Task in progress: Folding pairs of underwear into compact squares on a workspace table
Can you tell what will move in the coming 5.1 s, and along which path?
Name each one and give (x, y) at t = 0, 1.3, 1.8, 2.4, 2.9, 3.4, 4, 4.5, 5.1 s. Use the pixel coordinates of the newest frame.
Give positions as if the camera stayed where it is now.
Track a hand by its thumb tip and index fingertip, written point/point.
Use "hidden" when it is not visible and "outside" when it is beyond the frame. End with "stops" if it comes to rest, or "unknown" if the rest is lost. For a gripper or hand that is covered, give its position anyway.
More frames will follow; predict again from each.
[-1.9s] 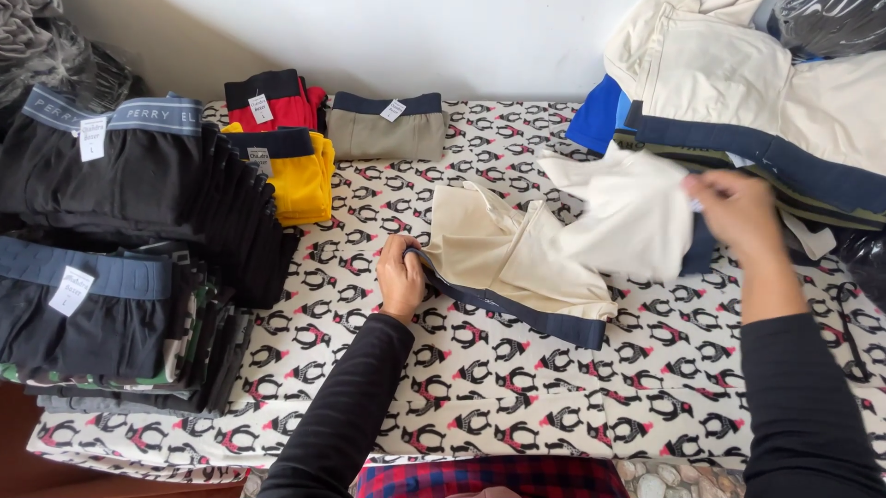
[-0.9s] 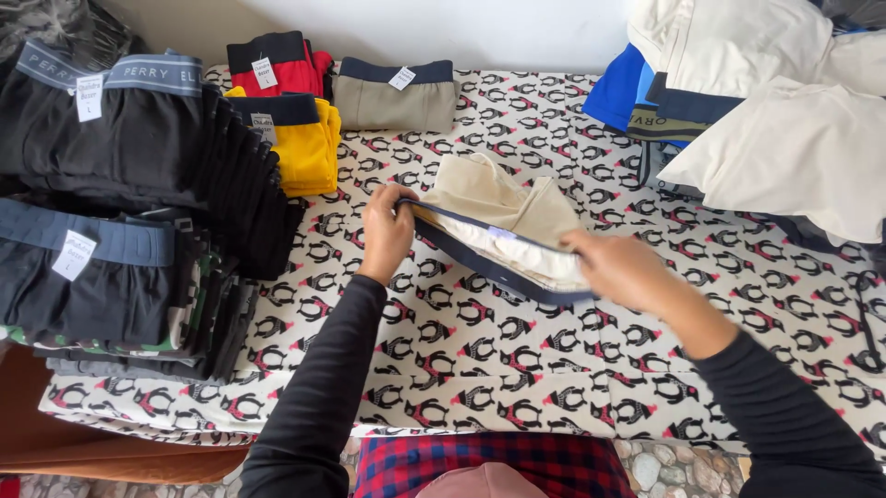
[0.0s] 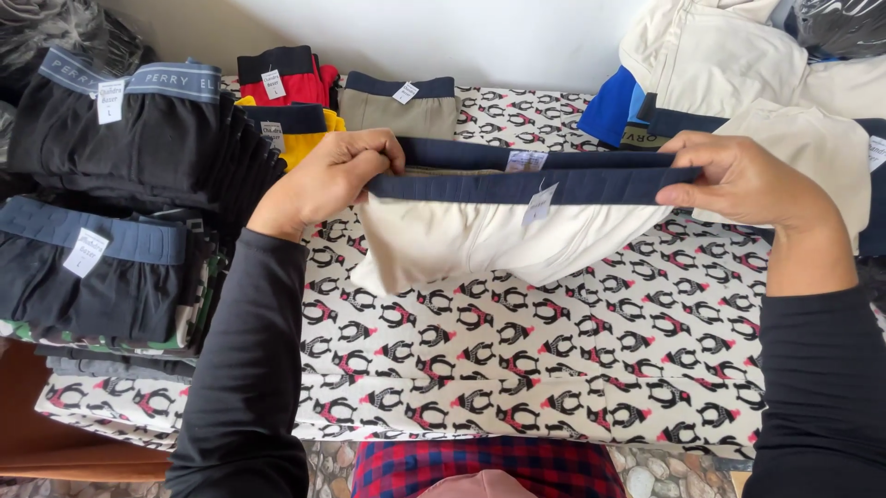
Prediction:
cream boxer briefs with navy waistband: (512, 219) (505, 236) (503, 246) (500, 249) (502, 249) (507, 260) (507, 259) (515, 260) (516, 261)
left hand: (388, 160)/(396, 179) (406, 283)/(414, 287) (408, 311)/(410, 305) (401, 315)/(410, 311) (408, 317)/(420, 310) (479, 334)/(476, 308) (602, 348)/(609, 320) (622, 349)/(626, 326) (569, 315)/(580, 308)
right hand: (665, 203)/(652, 194) (617, 293)/(608, 290) (592, 325)/(602, 312) (596, 327)/(603, 327) (607, 315)/(607, 316) (615, 265)/(613, 271) (622, 198)/(622, 207) (638, 193)/(640, 185) (559, 225)/(546, 213)

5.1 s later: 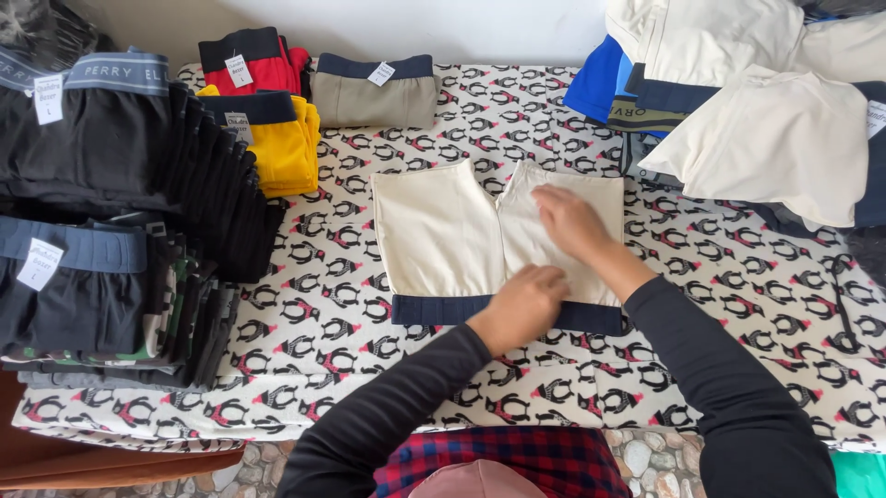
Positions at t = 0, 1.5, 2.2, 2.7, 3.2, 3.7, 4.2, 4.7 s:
left hand: (558, 300)/(569, 292) (460, 235)/(434, 208) (454, 248)/(446, 219) (498, 291)/(474, 234) (538, 326)/(557, 298) (583, 345)/(599, 319) (630, 345)/(626, 318) (616, 329)/(627, 304)
right hand: (545, 207)/(531, 197) (468, 235)/(456, 207) (471, 250)/(461, 222) (549, 220)/(551, 192) (555, 215)/(563, 187) (580, 201)/(587, 178) (606, 187)/(606, 177) (620, 190)/(626, 181)

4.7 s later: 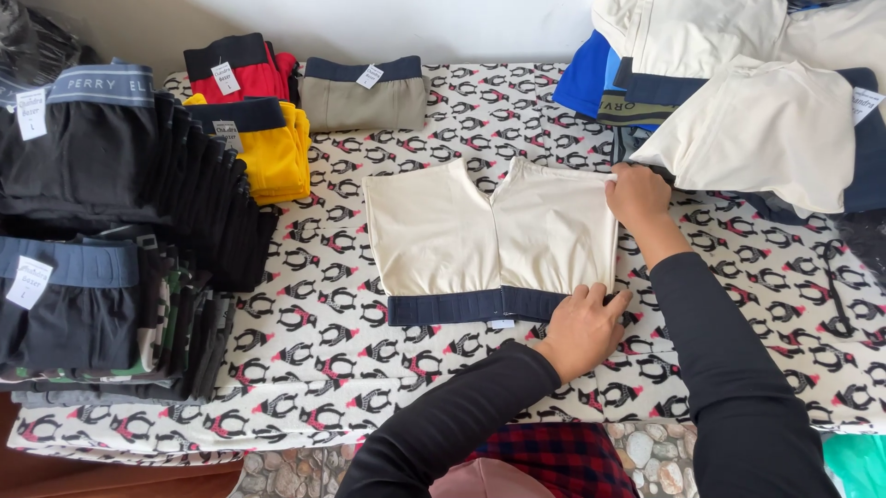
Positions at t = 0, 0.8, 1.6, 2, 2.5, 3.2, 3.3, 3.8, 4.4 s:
cream boxer briefs with navy waistband: (496, 243) (475, 247) stops
left hand: (611, 321)/(621, 296) (539, 305)/(542, 296) (533, 302)/(533, 279) (539, 309)/(549, 281) stops
right hand: (610, 184)/(616, 175) (527, 164)/(528, 146) (528, 173)/(523, 166) (511, 205)/(509, 181) (554, 160)/(548, 151) (543, 162)/(539, 161) (542, 166)/(543, 167) (541, 170)/(545, 171) (507, 209)/(502, 188)

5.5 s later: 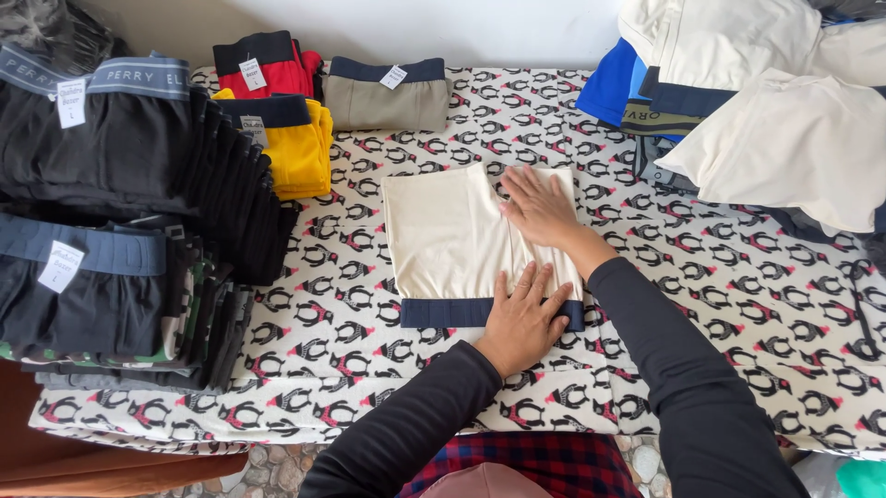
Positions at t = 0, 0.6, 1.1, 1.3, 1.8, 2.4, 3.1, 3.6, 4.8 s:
cream boxer briefs with navy waistband: (489, 248) (489, 248) (489, 248) (489, 248) (492, 238) (504, 237) stops
left hand: (567, 319)/(569, 285) (487, 291)/(474, 260) (470, 281)/(450, 257) (421, 268)/(401, 259) (436, 280)/(406, 259) (470, 292)/(477, 257) (509, 301)/(508, 290) (495, 275)/(502, 253) (523, 305)/(510, 263)
right hand: (497, 205)/(500, 179) (457, 243)/(441, 226) (443, 207)/(440, 186) (427, 199)/(421, 184) (412, 194)/(395, 195) (465, 164)/(463, 162) (497, 187)/(491, 172) (537, 202)/(526, 191) (518, 205)/(515, 189)

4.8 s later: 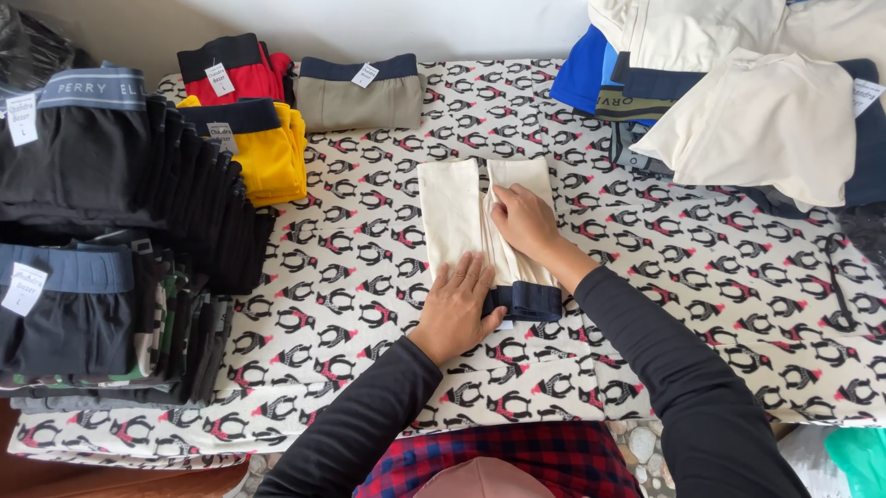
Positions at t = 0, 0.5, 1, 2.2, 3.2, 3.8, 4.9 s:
cream boxer briefs with navy waistband: (489, 241) (487, 238) (491, 240) (489, 239) (488, 242) (490, 240) (492, 288)
left hand: (506, 308)/(492, 266) (510, 323)/(507, 281) (510, 321)/(520, 303) (500, 303)/(512, 286) (448, 328)/(484, 297) (436, 317)/(479, 290) (440, 367)/(485, 333)
right hand: (496, 207)/(493, 190) (514, 299)/(522, 281) (544, 307)/(546, 294) (524, 309)/(507, 276) (544, 339)/(526, 301) (572, 306)/(527, 295) (552, 362)/(530, 344)

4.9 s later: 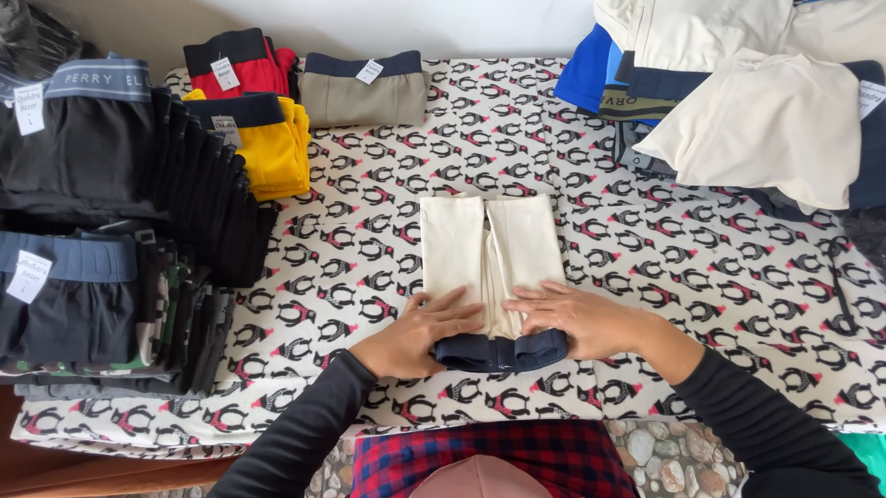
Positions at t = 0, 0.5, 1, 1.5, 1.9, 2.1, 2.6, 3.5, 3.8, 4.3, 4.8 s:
cream boxer briefs with navy waistband: (493, 282) (491, 259) (494, 229) (495, 222) (492, 222) (495, 223) (492, 226) stops
left hand: (439, 361)/(485, 328) (451, 307)/(472, 303) (455, 212)/(453, 212) (439, 203)/(434, 204) (437, 206)/(426, 216) (437, 202)/(432, 217) (431, 196)/(433, 214) (433, 202)/(421, 210) (434, 203)/(423, 205) (430, 204)/(417, 195) (426, 228)/(410, 250)
right hand: (552, 358)/(530, 340) (544, 310)/(523, 301) (529, 214)/(526, 221) (534, 197)/(545, 207) (531, 199)/(548, 200) (538, 194)/(549, 199) (536, 192)/(545, 198) (535, 197)/(548, 201) (534, 200)/(547, 202) (533, 197)/(549, 185) (545, 240)/(555, 227)

